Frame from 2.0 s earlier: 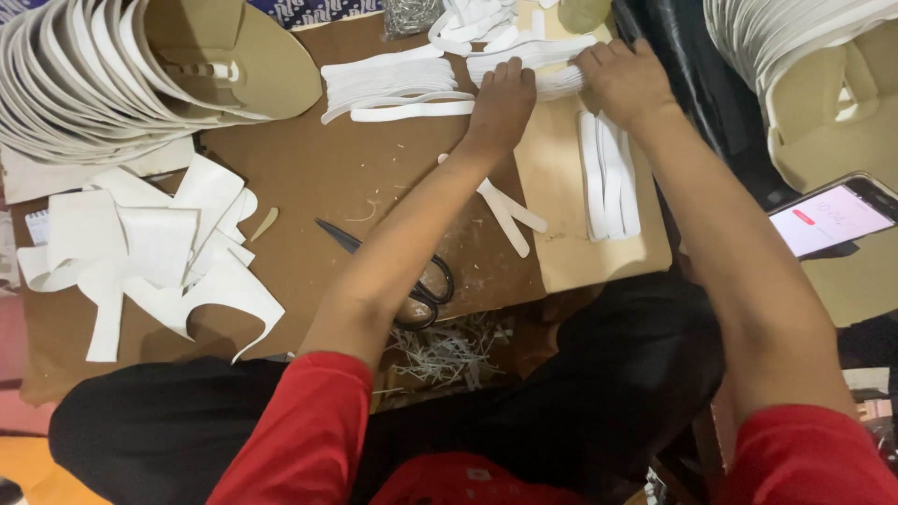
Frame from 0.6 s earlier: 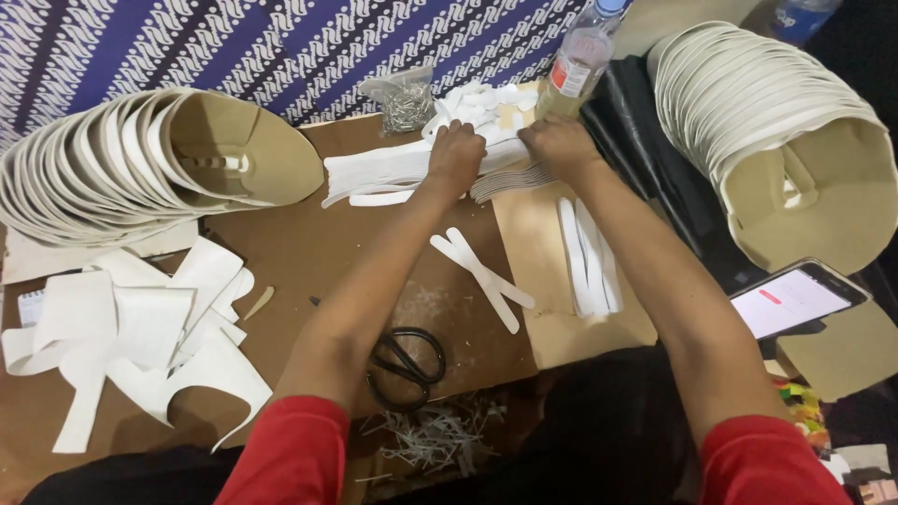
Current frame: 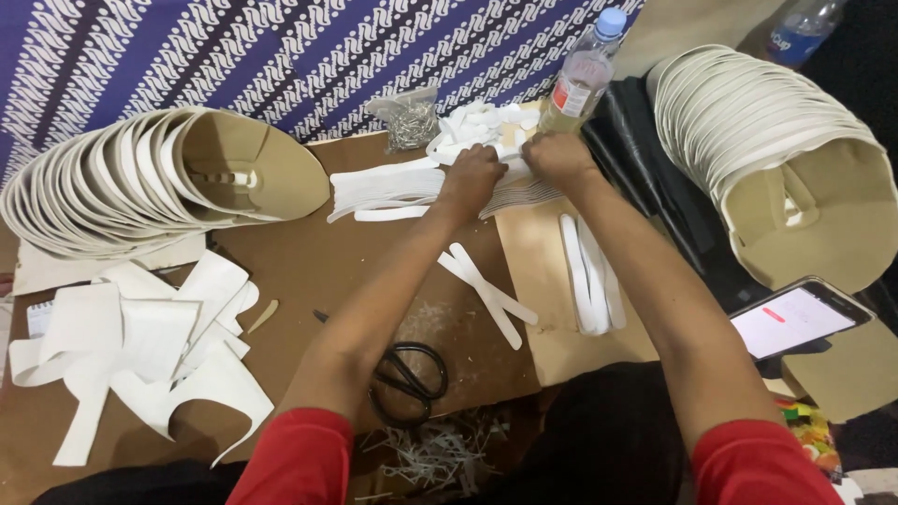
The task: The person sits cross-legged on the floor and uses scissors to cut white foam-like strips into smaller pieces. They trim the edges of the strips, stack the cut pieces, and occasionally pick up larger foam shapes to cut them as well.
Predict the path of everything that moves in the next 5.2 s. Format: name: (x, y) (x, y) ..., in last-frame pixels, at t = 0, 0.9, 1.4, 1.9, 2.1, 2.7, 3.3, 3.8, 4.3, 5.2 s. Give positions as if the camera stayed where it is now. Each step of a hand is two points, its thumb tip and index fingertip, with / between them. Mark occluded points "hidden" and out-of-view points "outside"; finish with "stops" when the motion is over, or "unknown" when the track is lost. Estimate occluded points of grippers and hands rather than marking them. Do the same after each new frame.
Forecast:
pair of white foam strips: (485, 290) (485, 290) (485, 290) (485, 290) (485, 290) (485, 290) (485, 290) (471, 256) (459, 268) (445, 229)
left hand: (500, 172)/(504, 170) (484, 182)/(493, 180) (496, 173)/(488, 150) (481, 180)/(487, 159) (478, 183)/(488, 156) (467, 187)/(474, 167) (464, 170)/(473, 165) (436, 235)/(440, 227) (446, 252)/(438, 249) (441, 218)/(438, 214)
right hand: (534, 152)/(537, 152) (545, 154)/(546, 148) (547, 163)/(541, 154) (542, 153)/(538, 148) (542, 157)/(538, 151) (542, 155)/(534, 151) (537, 155)/(533, 147) (469, 263)/(479, 244) (459, 270)/(463, 265) (478, 248)/(450, 228)

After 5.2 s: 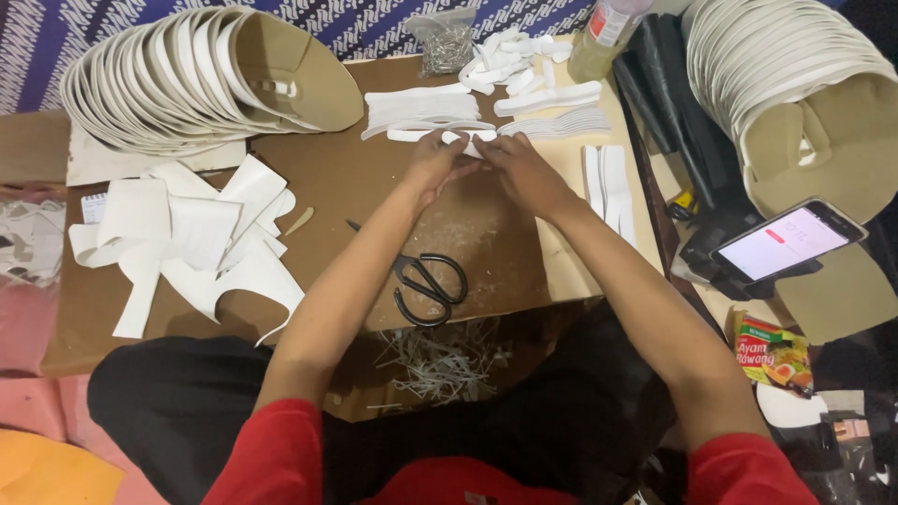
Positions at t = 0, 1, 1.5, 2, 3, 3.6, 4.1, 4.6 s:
black scissors: (411, 274) (411, 274) (411, 274) (411, 274) (396, 268) (443, 288) stops
pair of white foam strips: (470, 143) (534, 84) (537, 94) hidden hidden hidden hidden hidden
bundle of white foam strips: (549, 98) (534, 94) (537, 101) (528, 98) (532, 141) stops
pile of white foam scraps: (180, 229) (180, 229) (180, 229) (180, 229) (168, 258) (202, 247) (222, 239) (342, 242)
white foam piece with curved cutout: (255, 275) (255, 275) (255, 275) (255, 275) (255, 275) (250, 299) (271, 298) (405, 268)
left hand: (465, 136)/(460, 134) (500, 88)/(502, 93) (513, 115)/(505, 106) (504, 117)/(500, 100) (241, 245)/(235, 234) (180, 256)/(153, 265) (209, 270)/(194, 272) (371, 290)/(378, 305)
right hand: (501, 168)/(473, 146) (574, 92)/(562, 78) (568, 103)/(553, 91) (550, 95)/(539, 81) (397, 270)/(408, 251) (264, 242)/(282, 258) (281, 245)/(319, 225) (431, 223)/(448, 212)

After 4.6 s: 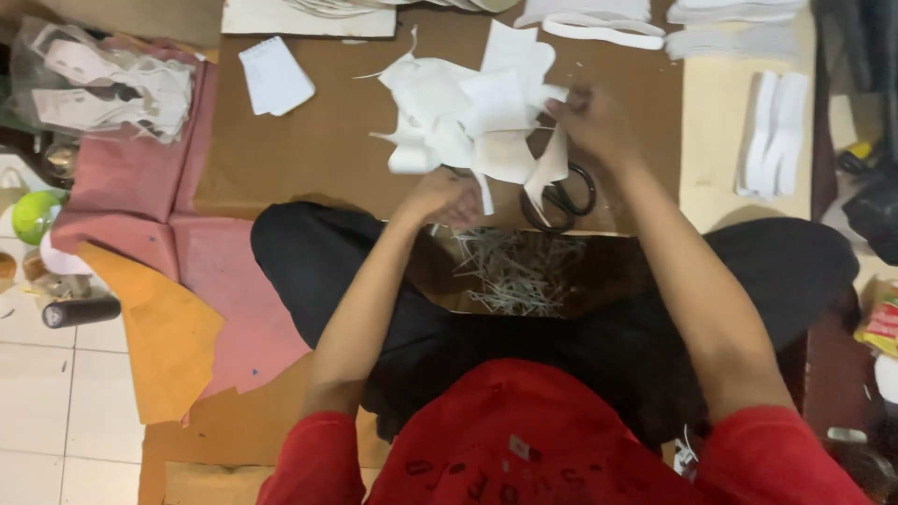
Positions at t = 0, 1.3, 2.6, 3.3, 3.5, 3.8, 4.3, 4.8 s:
black scissors: (556, 194) (594, 177) (591, 191) (588, 207) (587, 213) (588, 212) (599, 204) (663, 143)
white foam piece with curved cutout: (526, 151) (513, 78) (579, 106) (571, 136) (574, 134) (572, 132) (558, 159) (596, 125)
left hand: (470, 173)/(472, 191) (512, 109)/(499, 83) (555, 115)/(542, 101) (569, 161)/(566, 139) (568, 158)/(564, 135) (569, 158)/(564, 134) (548, 172)/(559, 141) (568, 157)/(568, 139)
right hand: (552, 103)/(572, 91) (587, 194)/(601, 173) (589, 199)/(577, 218) (582, 215)/(570, 232) (582, 219)/(568, 234) (583, 222)/(567, 241) (587, 217)/(573, 240) (598, 163)/(628, 151)

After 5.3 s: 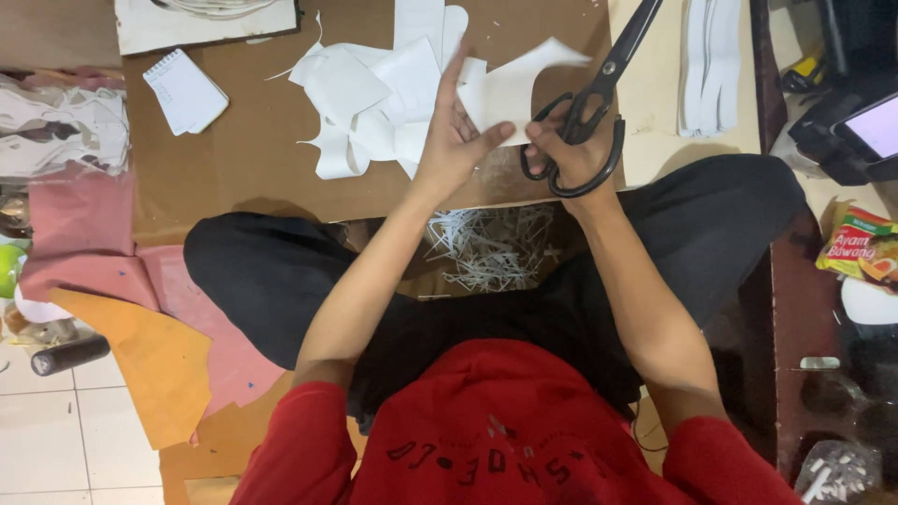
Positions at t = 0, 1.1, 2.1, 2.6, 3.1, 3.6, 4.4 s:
black scissors: (592, 105) (516, 178) (514, 174) (515, 173) (516, 174) (517, 171) (529, 162)
white foam piece with curved cutout: (505, 90) (492, 65) (485, 65) (485, 65) (485, 63) (483, 56) (510, 85)
left hand: (509, 130)/(480, 56) (494, 112)/(490, 70) (495, 110)/(491, 69) (495, 111)/(490, 70) (496, 111)/(491, 69) (495, 108)/(490, 66) (514, 134)/(509, 80)
right hand: (535, 129)/(556, 115) (514, 207)/(498, 202) (514, 204)/(503, 206) (515, 207)/(503, 206) (509, 202)/(505, 210) (503, 198)/(507, 204) (519, 184)/(513, 200)

